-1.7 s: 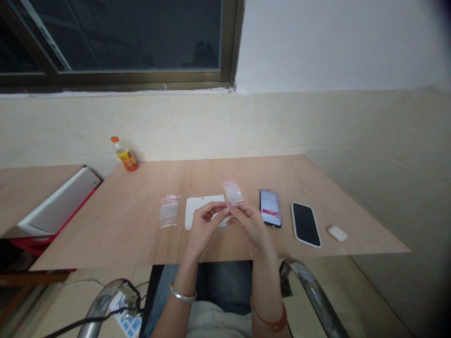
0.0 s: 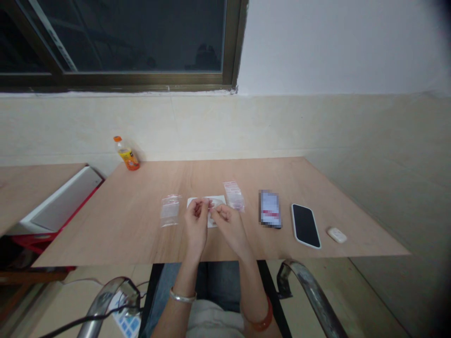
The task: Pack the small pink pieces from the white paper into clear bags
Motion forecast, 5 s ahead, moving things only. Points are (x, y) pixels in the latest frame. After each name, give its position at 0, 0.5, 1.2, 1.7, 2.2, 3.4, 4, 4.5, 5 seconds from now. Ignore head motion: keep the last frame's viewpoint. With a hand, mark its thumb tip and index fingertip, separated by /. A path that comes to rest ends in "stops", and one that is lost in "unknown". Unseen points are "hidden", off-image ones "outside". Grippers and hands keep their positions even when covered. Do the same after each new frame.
small clear zip bag: (211, 212) (212, 213) (212, 211) (216, 208) (228, 209) (236, 208) (207, 204) (161, 210) (165, 211)
left hand: (210, 202)/(208, 203) (212, 214)/(223, 202) (212, 210)/(217, 210) (213, 209)/(217, 208) (206, 220)/(205, 214) unknown
right hand: (211, 209)/(214, 219) (213, 211)/(215, 216) (224, 203)/(223, 204) (210, 206)/(232, 193) (221, 204)/(233, 198) (236, 206)/(231, 204) (214, 204)/(213, 201) (175, 224)/(168, 209) (166, 235)/(168, 215)

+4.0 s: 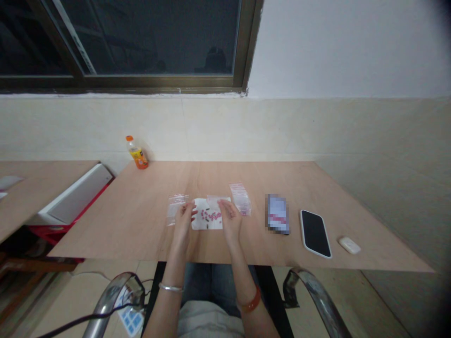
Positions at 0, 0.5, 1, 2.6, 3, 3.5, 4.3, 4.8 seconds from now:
small clear zip bag: (218, 204) (172, 208) (175, 209) (173, 215) stops
small clear zip bag: (241, 201) (241, 201) (241, 201) (242, 203) (244, 204) (215, 221) (208, 231) (210, 227)
left hand: (194, 203)/(193, 204) (173, 208)/(165, 201) (185, 212)/(186, 207) (185, 211)/(183, 202) (204, 211)/(204, 205) (209, 209)/(211, 215) (215, 218)/(209, 234) (215, 213)/(213, 233)
right hand: (221, 205)/(220, 202) (182, 223)/(175, 208) (172, 234)/(174, 214) (248, 213)/(251, 213) (247, 208)/(249, 212) (225, 217)/(224, 212) (213, 221)/(214, 238) (213, 224)/(214, 236)

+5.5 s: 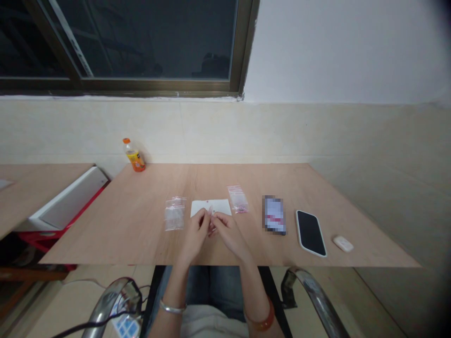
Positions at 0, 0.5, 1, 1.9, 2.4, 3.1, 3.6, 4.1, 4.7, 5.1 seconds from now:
small clear zip bag: hidden (212, 220) (217, 220) (221, 216) (223, 223) (219, 216) (241, 212) (238, 213) (237, 214) (219, 213)
left hand: (211, 212)/(208, 225) (209, 214)/(210, 223) (209, 214)/(207, 223) (207, 222)/(220, 209) (200, 209)/(204, 205) (214, 220)/(215, 214) (208, 233)/(207, 223) (204, 227)/(207, 218) (202, 223)/(208, 220) (211, 219)/(207, 215)
right hand: (210, 217)/(209, 227) (212, 218)/(210, 227) (216, 218)/(215, 227) (221, 207)/(217, 212) (228, 208)/(227, 208) (210, 214)/(234, 199) (233, 206)/(255, 200) (229, 206)/(237, 202) (231, 208)/(231, 205) (218, 209)/(216, 203)

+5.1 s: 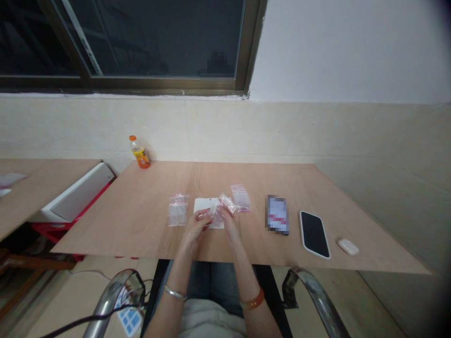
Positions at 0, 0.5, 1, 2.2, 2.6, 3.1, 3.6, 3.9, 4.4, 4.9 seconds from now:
small clear zip bag: (223, 207) (176, 212) (176, 209) (178, 215) stops
small clear zip bag: (241, 199) (241, 199) (241, 199) (242, 199) (248, 197) (233, 222) (226, 229) (212, 229) (221, 231) (224, 222)
left hand: (214, 216)/(210, 212) (162, 206)/(166, 206) (179, 219)/(183, 212) (181, 207)/(184, 212) (206, 204)/(205, 200) (220, 216)/(217, 208) (217, 222)/(214, 234) (220, 224)/(214, 232) (222, 222)/(222, 235) (217, 212)/(214, 221)
right hand: (221, 207)/(219, 201) (184, 215)/(176, 212) (173, 240)/(173, 220) (248, 204)/(250, 200) (248, 202)/(248, 206) (235, 220)/(235, 223) (229, 219)/(230, 225) (227, 212)/(232, 222) (221, 219)/(221, 235) (223, 213)/(228, 228)

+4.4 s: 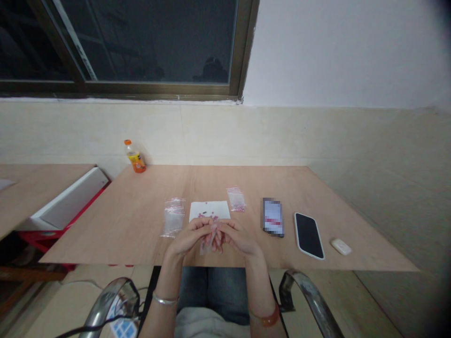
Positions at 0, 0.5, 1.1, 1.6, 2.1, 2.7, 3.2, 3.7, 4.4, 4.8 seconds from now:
small clear zip bag: (210, 236) (214, 227) (212, 218) (212, 220) (218, 212) (218, 213) (242, 214) (242, 214) (239, 213) (232, 208)
left hand: (217, 226)/(217, 238) (212, 216)/(209, 225) (210, 223)/(213, 209) (208, 216)/(210, 212) (208, 213)/(214, 209) (207, 219)/(208, 213) (208, 234)/(206, 225) (203, 232)/(203, 223) (197, 224)/(203, 221) (194, 211)/(201, 212)
right hand: (216, 223)/(216, 239) (218, 216)/(223, 231) (213, 216)/(208, 224) (218, 207)/(217, 208) (206, 215)/(227, 198) (205, 215)/(228, 199) (238, 207)/(243, 208) (238, 208)/(242, 209) (237, 213)/(236, 209) (229, 210)/(230, 207)

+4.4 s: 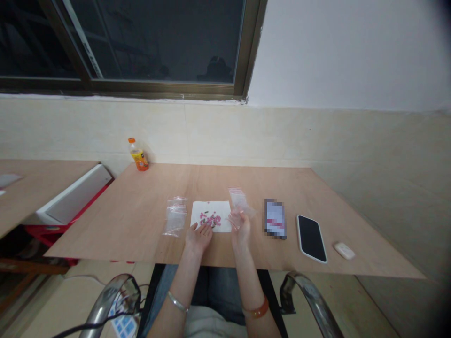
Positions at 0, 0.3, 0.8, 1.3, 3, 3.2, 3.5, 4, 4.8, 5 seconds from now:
small clear zip bag: (242, 214) (235, 209) (179, 218) (174, 217) (176, 212) stops
small clear zip bag: (237, 197) (237, 197) (237, 197) (237, 197) hidden (239, 200) (244, 203) (235, 206) (219, 226) (213, 230)
left hand: (199, 224)/(205, 221) (197, 210)/(203, 212) (183, 213)/(183, 209) (175, 222)/(176, 211) (182, 219)/(185, 214) (178, 220)/(182, 212) (178, 217)/(180, 207) (181, 205)/(183, 199) (212, 226)/(211, 232) (214, 224)/(210, 231)
right hand: (240, 214)/(238, 210) (232, 211)/(233, 208) (193, 230)/(182, 220) (174, 242)/(171, 234) unknown

